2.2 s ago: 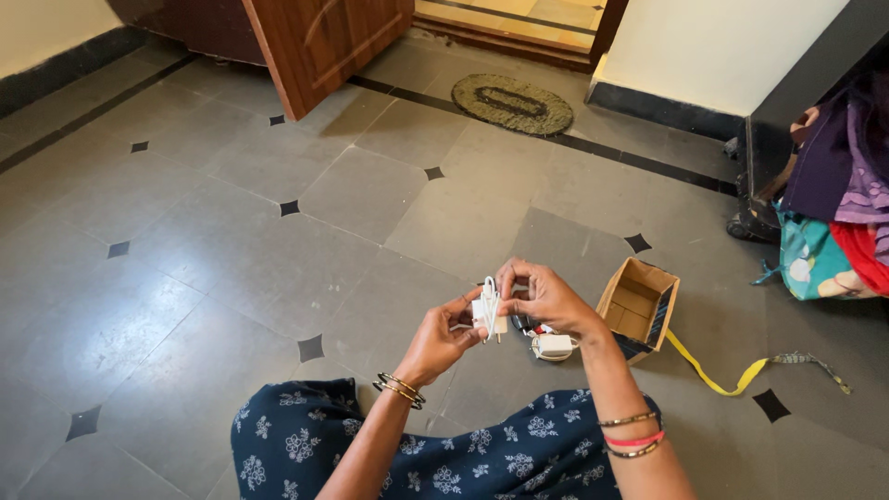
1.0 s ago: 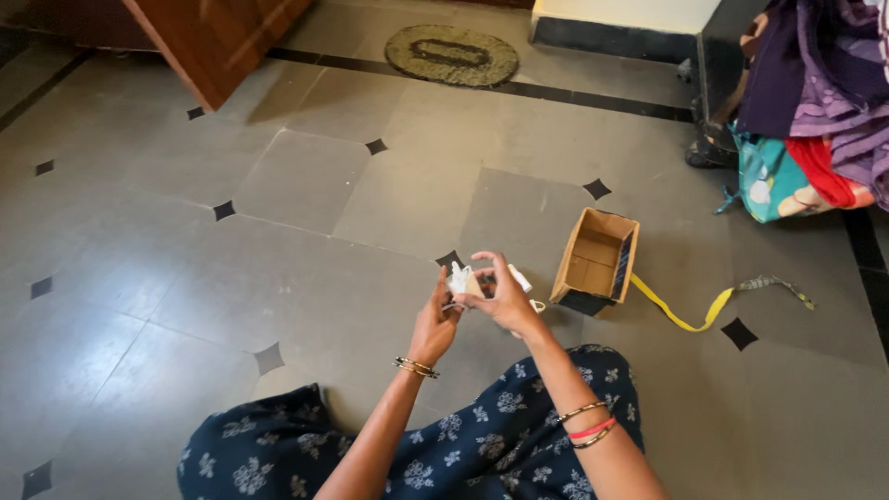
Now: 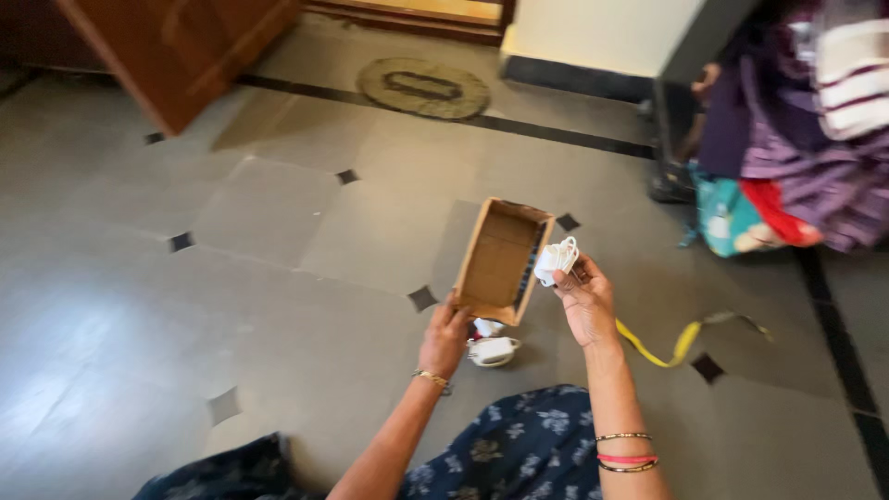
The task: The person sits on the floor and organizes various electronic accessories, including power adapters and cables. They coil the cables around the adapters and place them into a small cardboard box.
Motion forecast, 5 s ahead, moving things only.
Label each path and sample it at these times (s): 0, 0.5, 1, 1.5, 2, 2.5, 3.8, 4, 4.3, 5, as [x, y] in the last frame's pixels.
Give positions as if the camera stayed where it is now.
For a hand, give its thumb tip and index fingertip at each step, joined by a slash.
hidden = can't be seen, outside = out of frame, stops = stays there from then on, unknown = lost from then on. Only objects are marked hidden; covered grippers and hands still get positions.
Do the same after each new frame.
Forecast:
small cardboard box: [501, 261] [379, 292] [381, 281] stops
small white charger with coiled cable: [556, 261] [401, 283] [384, 306] [387, 313] [390, 321] stops
white charger with red-tipped cable: [486, 328] [486, 328] [486, 328] [486, 328] [486, 305] [475, 270] [399, 290] [387, 293] stops
black charger with cable: [463, 316] [463, 316] [463, 316] [463, 316] [463, 316] [463, 316] hidden hidden [472, 315] [392, 262]
left hand: [468, 320]/[469, 308] [386, 338]/[370, 312] [371, 312]/[370, 283] [379, 311]/[384, 300] [383, 309]/[393, 310] [386, 312]/[393, 314] [407, 291]/[407, 266] [458, 317]/[457, 290] [473, 323]/[459, 300] [392, 273]/[380, 245]
right hand: [559, 275]/[566, 250] [406, 295]/[410, 268] [404, 306]/[390, 287] [401, 312]/[397, 308] [482, 319]/[499, 308] [471, 280]/[489, 263] [436, 280]/[428, 262] [474, 309]/[474, 299] [481, 315]/[478, 312] [394, 255]/[401, 252]

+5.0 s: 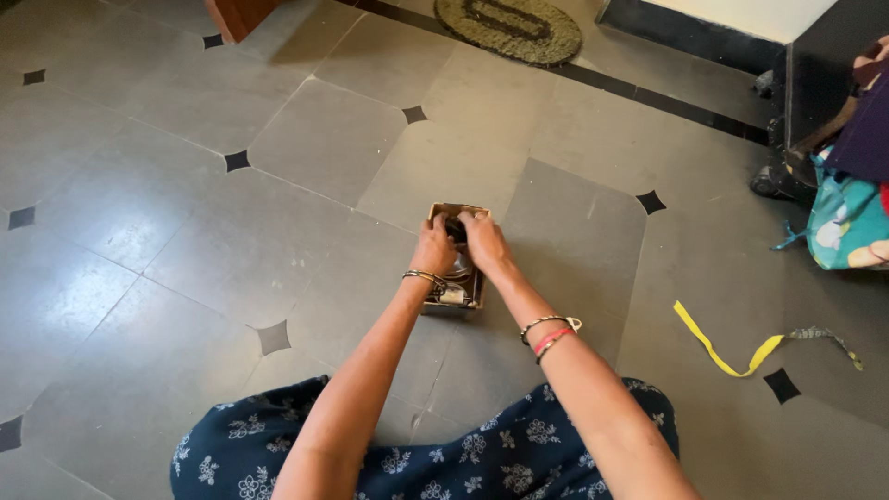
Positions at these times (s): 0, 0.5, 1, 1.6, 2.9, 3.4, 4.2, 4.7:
small cardboard box: [456, 257] [456, 257] [456, 257] [456, 257] [456, 257] [456, 257] [449, 283] [449, 299]
long white charger with coiled cable: [554, 336] [554, 336] [554, 336] [550, 338] [452, 229] [447, 255] [439, 301] [439, 301]
black charger with cable: [456, 229] hidden hidden [465, 275] stops
left hand: [451, 240]/[443, 209] [455, 253]/[451, 234] [454, 255]/[448, 242] [531, 337]/[536, 310] [445, 237]/[447, 233] [450, 246]/[455, 213] [424, 319]/[413, 298] [418, 331]/[410, 319]
right hand: [460, 223]/[466, 219] [467, 255]/[461, 240] [473, 248]/[458, 230] [558, 353]/[540, 313] [474, 232]/[467, 220] [464, 235]/[462, 219] [490, 310]/[478, 311] [488, 332]/[477, 321]

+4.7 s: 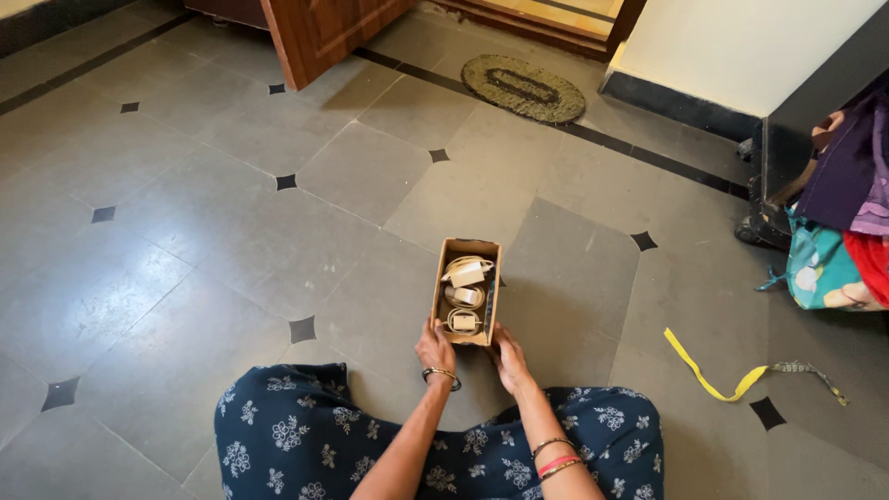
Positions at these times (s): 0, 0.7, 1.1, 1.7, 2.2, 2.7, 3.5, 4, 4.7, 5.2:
small cardboard box: [465, 292] [480, 299] [471, 292] [555, 281] [604, 308] [627, 310] stops
black charger with cable: [481, 262] [481, 262] [481, 262] [481, 262] [481, 262] [502, 274] [514, 262] [528, 226] [498, 228] [481, 255]
left hand: [437, 321]/[430, 313] [448, 308]/[450, 296] [429, 305]/[457, 301] [435, 304]/[452, 303] [447, 309]/[442, 296] [488, 297]/[489, 275] [516, 282]/[497, 256] [512, 243]/[497, 225] [482, 230]/[472, 226] [485, 255]/[476, 242]
right hand: [497, 326]/[487, 319] [505, 317]/[508, 302] [467, 326]/[492, 295] [584, 313]/[588, 305] [618, 367]/[593, 336] [539, 322]/[532, 319] [519, 312]/[523, 299] [512, 256]/[539, 227] [507, 269]/[502, 262] [516, 267]/[516, 257]

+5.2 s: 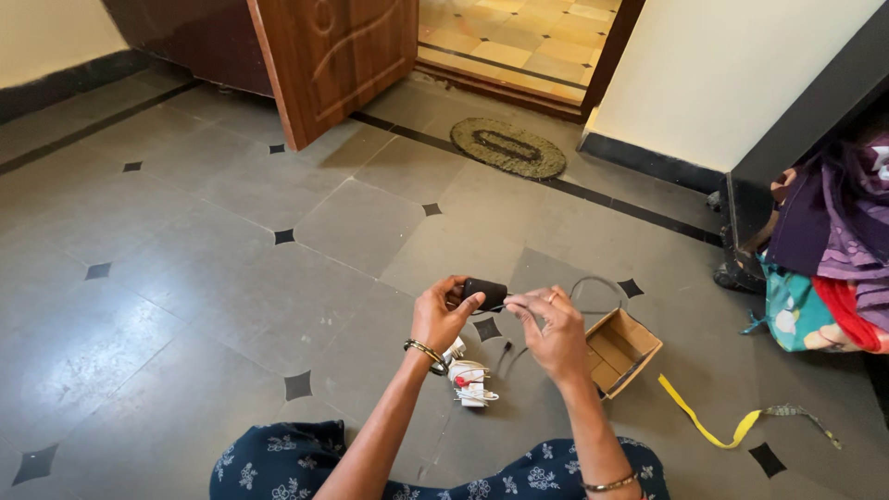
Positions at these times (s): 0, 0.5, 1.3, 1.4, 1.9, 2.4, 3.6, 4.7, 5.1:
black charger with cable: [483, 293] [486, 283] [428, 123] [404, 68] [470, 176] [457, 230] [472, 245] [487, 253] [470, 251]
left hand: [480, 296]/[471, 284] [489, 283]/[479, 269] [423, 121]/[402, 112] [403, 72]/[379, 60] [467, 179]/[448, 170] [457, 234]/[449, 233] [469, 250]/[464, 240] [479, 255]/[475, 245] [473, 258]/[466, 247]
right hand: [510, 306]/[511, 297] [542, 311]/[530, 300] [542, 355]/[529, 356] [550, 368]/[536, 367] [518, 303]/[534, 267] [484, 276]/[477, 269] [473, 274]/[469, 279] [496, 262]/[492, 255] [488, 287]/[485, 292]

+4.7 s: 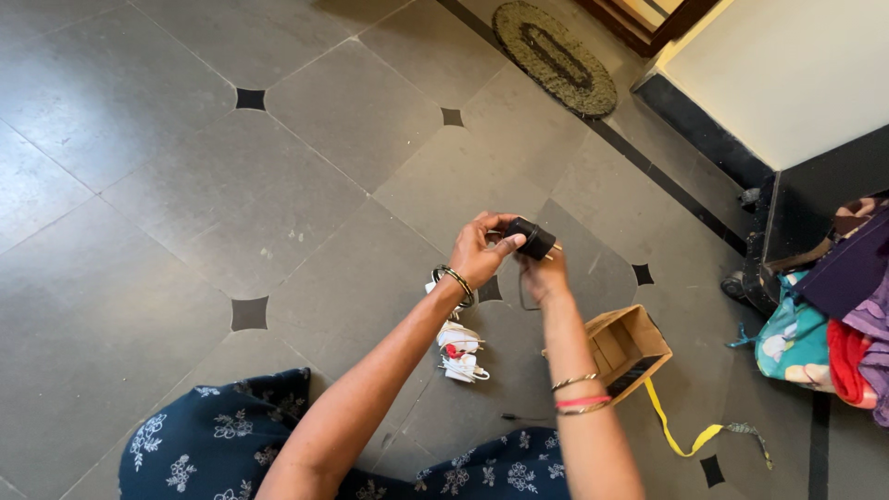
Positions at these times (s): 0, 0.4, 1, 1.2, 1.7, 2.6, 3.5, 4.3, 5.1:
black charger with cable: [531, 239] [514, 234] [545, 255] [542, 256] [524, 252] [547, 267] [546, 278] [525, 245] [543, 239]
left hand: [521, 240]/[518, 222] [508, 236]/[502, 217] [532, 258]/[533, 236] [529, 259]/[530, 235] [513, 251]/[509, 234] [531, 261]/[531, 246] [535, 272]/[534, 258] [513, 246]/[502, 234] [527, 246]/[526, 236]
right hand: [524, 239]/[522, 229] [515, 279]/[509, 283] [562, 213]/[561, 213] [550, 231]/[544, 236] [506, 289]/[499, 297] [549, 244]/[546, 242] [565, 247]/[567, 244] [538, 286]/[533, 280] [543, 282]/[539, 274]

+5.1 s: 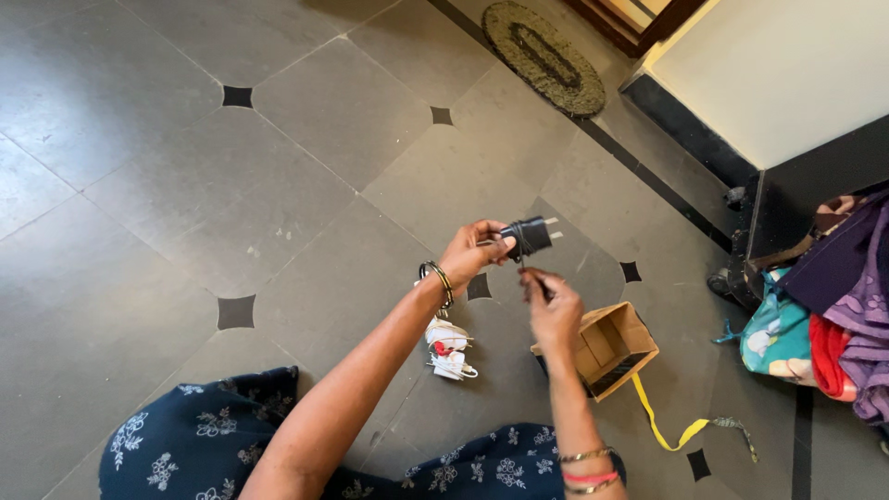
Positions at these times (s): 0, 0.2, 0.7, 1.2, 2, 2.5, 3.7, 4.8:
black charger with cable: [526, 236] [522, 236] [531, 256] [526, 249] [529, 249] [526, 254] [515, 254] [512, 255]
left hand: [511, 244]/[510, 234] [508, 245]/[503, 237] [515, 259]/[512, 244] [513, 255]/[519, 234] [519, 258]/[521, 237] [519, 268]/[516, 241] [507, 269]/[497, 249] [513, 269]/[493, 250]
right hand: [527, 279]/[523, 271] [527, 287]/[538, 274] [545, 282]/[566, 272] [537, 276]/[550, 270] [543, 276]/[546, 268] [548, 278]/[545, 268] [533, 270]/[536, 264] [523, 276]/[532, 260]

